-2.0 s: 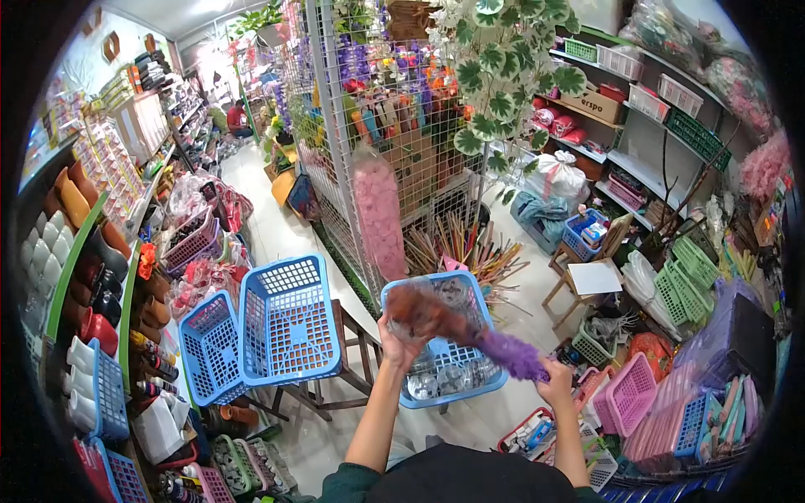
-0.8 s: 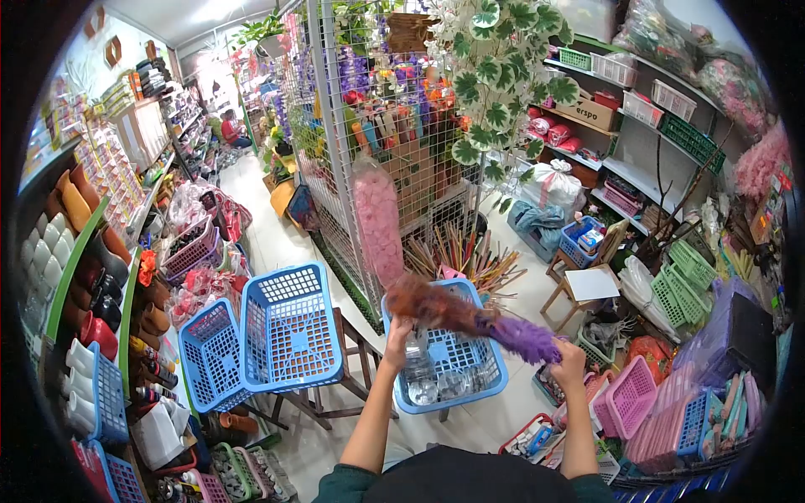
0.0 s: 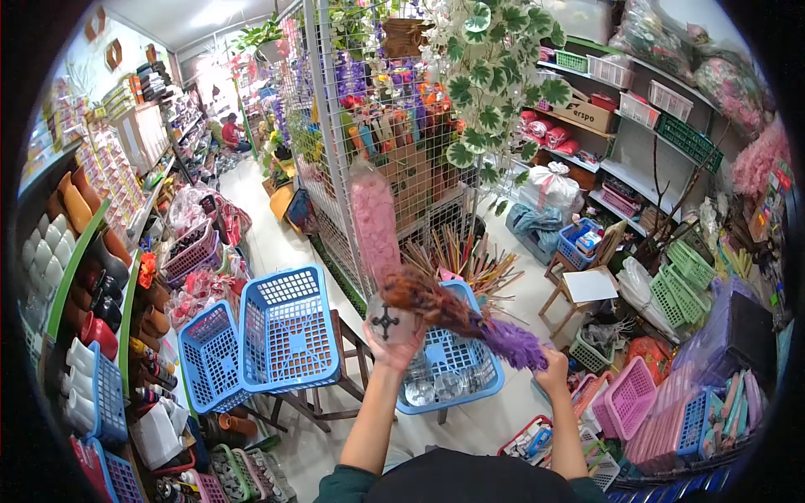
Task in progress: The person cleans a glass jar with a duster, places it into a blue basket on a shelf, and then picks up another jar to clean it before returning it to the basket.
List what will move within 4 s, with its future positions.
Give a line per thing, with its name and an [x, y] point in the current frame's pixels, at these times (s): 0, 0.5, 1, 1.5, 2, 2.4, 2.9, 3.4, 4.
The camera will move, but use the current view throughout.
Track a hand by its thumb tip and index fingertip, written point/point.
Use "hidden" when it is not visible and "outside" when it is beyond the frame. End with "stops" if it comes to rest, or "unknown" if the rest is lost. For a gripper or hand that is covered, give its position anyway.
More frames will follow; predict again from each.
brown and purple feather duster: [468, 323] [466, 321] [459, 329] [456, 325] [444, 327] [459, 326] [475, 316] [462, 345] [444, 322]
clear glass jar with black emblem: [391, 317] [408, 311] [409, 319] [405, 318] [403, 322] [391, 325] [397, 320] [398, 325] [427, 353]
left hand: [365, 314]/[398, 296] [398, 309]/[424, 292] [390, 306]/[416, 291] [392, 316]/[400, 299] [433, 338]/[398, 302] [416, 336]/[357, 305] [418, 334]/[365, 299] [416, 337]/[370, 309] [443, 369]/[402, 338]
right hand: [532, 362]/[534, 345] [528, 369]/[530, 353] [522, 370]/[524, 354] [524, 370]/[526, 353] [524, 364]/[522, 344] [547, 360]/[544, 337] [556, 354]/[553, 331] [532, 366]/[530, 353] [443, 372]/[457, 358]

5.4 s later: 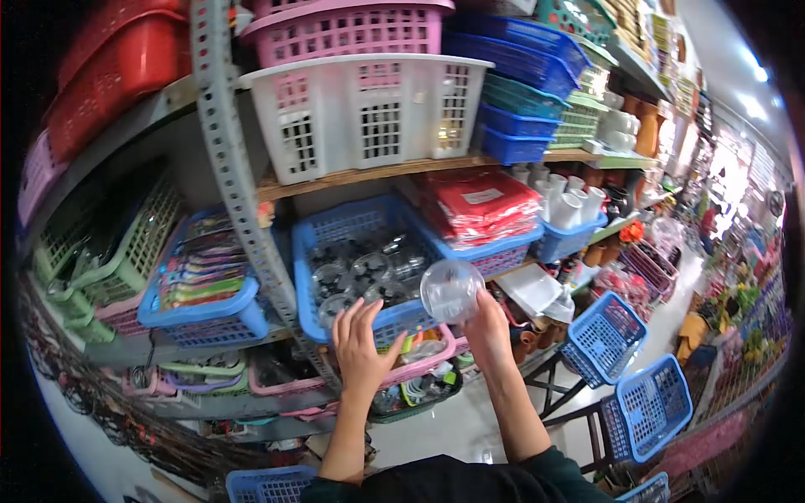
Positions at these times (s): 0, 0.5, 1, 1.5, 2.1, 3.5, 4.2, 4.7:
clear glass jar with black emblem: [452, 290] [412, 290] [429, 334] [356, 339] [388, 346] hidden hidden hidden
blue plastic basket of jars: [367, 264] [369, 274] [378, 291] [377, 295] [370, 293] [405, 271] hidden hidden
left hand: [405, 334]/[379, 304] [370, 352]/[366, 343] [371, 385]/[374, 380] [369, 384]/[369, 381] [357, 376]/[358, 351] [538, 372]/[545, 358] outside outside
right hand: [480, 291]/[461, 282] [414, 299]/[431, 278] [439, 338]/[448, 320] [376, 359]/[352, 334] [383, 366]/[381, 361] [543, 365]/[550, 351] outside outside

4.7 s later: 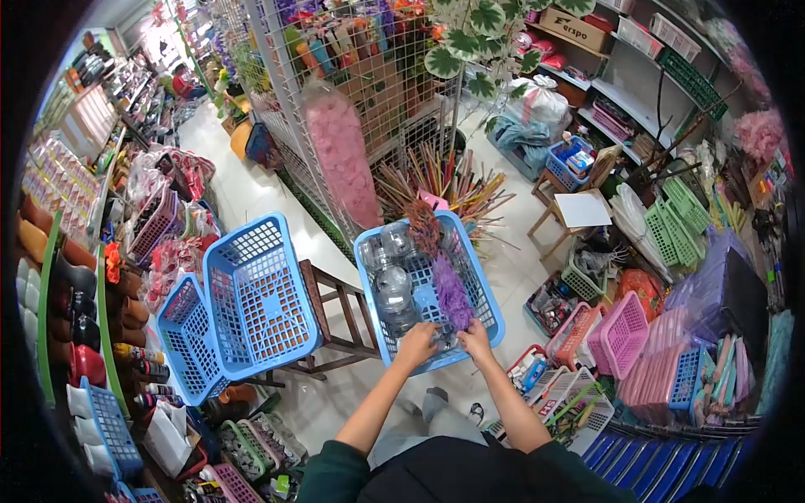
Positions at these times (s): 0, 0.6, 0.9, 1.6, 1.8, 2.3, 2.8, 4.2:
brown and purple feather duster: [441, 268] [489, 287] [495, 289] [500, 305] [517, 293] [531, 287] [529, 300] [541, 278]
clear glass jar with black emblem: [439, 337] [445, 335] [443, 323] [408, 287] [412, 304] [410, 306] [400, 305] [430, 307]
left hand: [436, 344]/[437, 328] [437, 349]/[456, 327] [435, 339]/[450, 310] [376, 298]/[402, 266] [371, 308]/[403, 274] [369, 305]/[404, 261] [363, 302]/[400, 262] [387, 300]/[420, 263]
right hand: [455, 334]/[464, 319] [517, 351]/[522, 343] [529, 354]/[540, 341] [596, 353]/[602, 334] [612, 347]/[622, 329] [630, 342]/[646, 327] [631, 350]/[647, 331] [635, 345]/[653, 329]

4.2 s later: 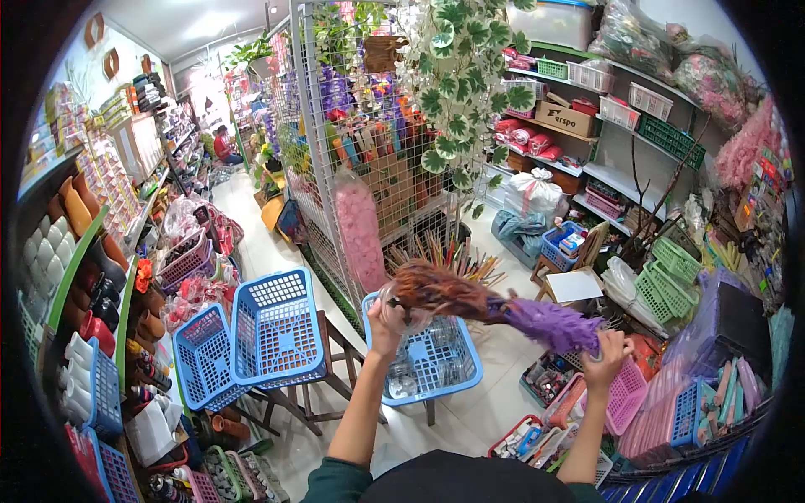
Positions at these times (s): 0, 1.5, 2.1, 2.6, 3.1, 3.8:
brown and purple feather duster: [497, 308] [475, 290] [460, 298] [434, 333] [419, 331] [442, 314]
clear glass jar with black emblem: [404, 308] [401, 314] [408, 316] [386, 299] [400, 311] [403, 307]
left hand: [375, 298]/[400, 283] [368, 299]/[410, 291] [373, 301]/[411, 297] [364, 300]/[389, 275] [370, 307]/[406, 292] [403, 317]/[398, 302]
right hand: [583, 351]/[597, 335] [547, 342]/[558, 331] [529, 352]/[536, 340] [513, 364]/[520, 349] [501, 366]/[510, 353] [519, 360]/[530, 349]

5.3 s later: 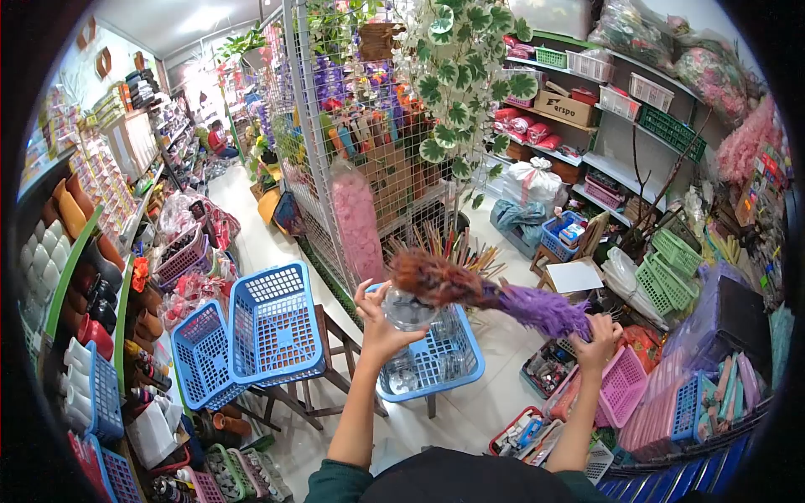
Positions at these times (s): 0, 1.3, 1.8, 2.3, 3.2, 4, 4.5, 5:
brown and purple feather duster: [491, 296] [428, 316] stops
clear glass jar with black emblem: [410, 306] [361, 365] [192, 483] hidden hidden hidden hidden hidden
left hand: [421, 328]/[374, 281] [380, 383]/[335, 349] [216, 484]/[167, 482] unknown
right hand: [565, 336]/[581, 322] [393, 343]/[391, 334] [209, 502]/[171, 453] unknown

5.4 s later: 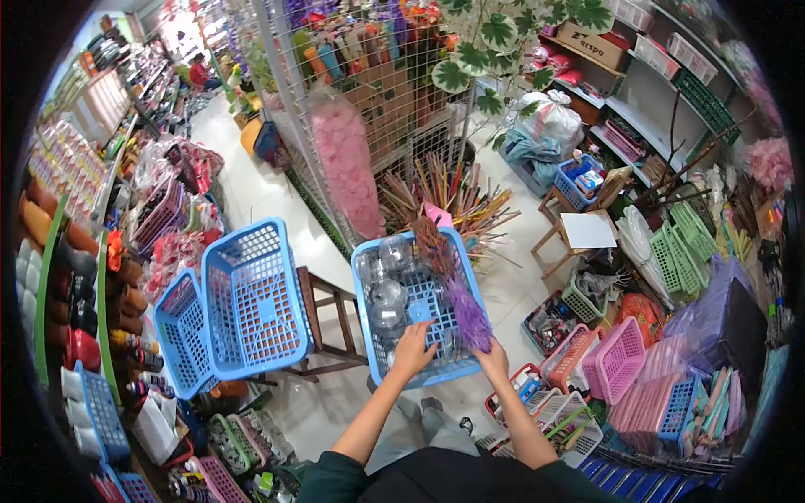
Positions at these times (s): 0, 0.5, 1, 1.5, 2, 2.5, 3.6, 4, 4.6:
brown and purple feather duster: [453, 284] [492, 311] [505, 317] [498, 322] [474, 344] [464, 315] [448, 303] [442, 299] [456, 309]
clear glass jar with black emblem: hidden hidden [425, 301] [381, 319] [356, 350] [378, 369] [403, 363] [439, 369] [388, 369]
left hand: [434, 344]/[431, 321] [441, 298]/[443, 280] [438, 319]/[412, 282] [401, 336]/[350, 304] [388, 367]/[319, 332] [357, 418]/[340, 334] [350, 379]/[402, 336] [385, 369]/[433, 343] [332, 374]/[391, 344]
right hand: [472, 349]/[484, 338] [512, 375]/[523, 369] [571, 362]/[576, 350] [593, 362]/[598, 345] [589, 376]/[603, 359] [563, 376]/[576, 362] [538, 372]/[548, 358] [539, 367]/[550, 352] [539, 374]/[547, 359]

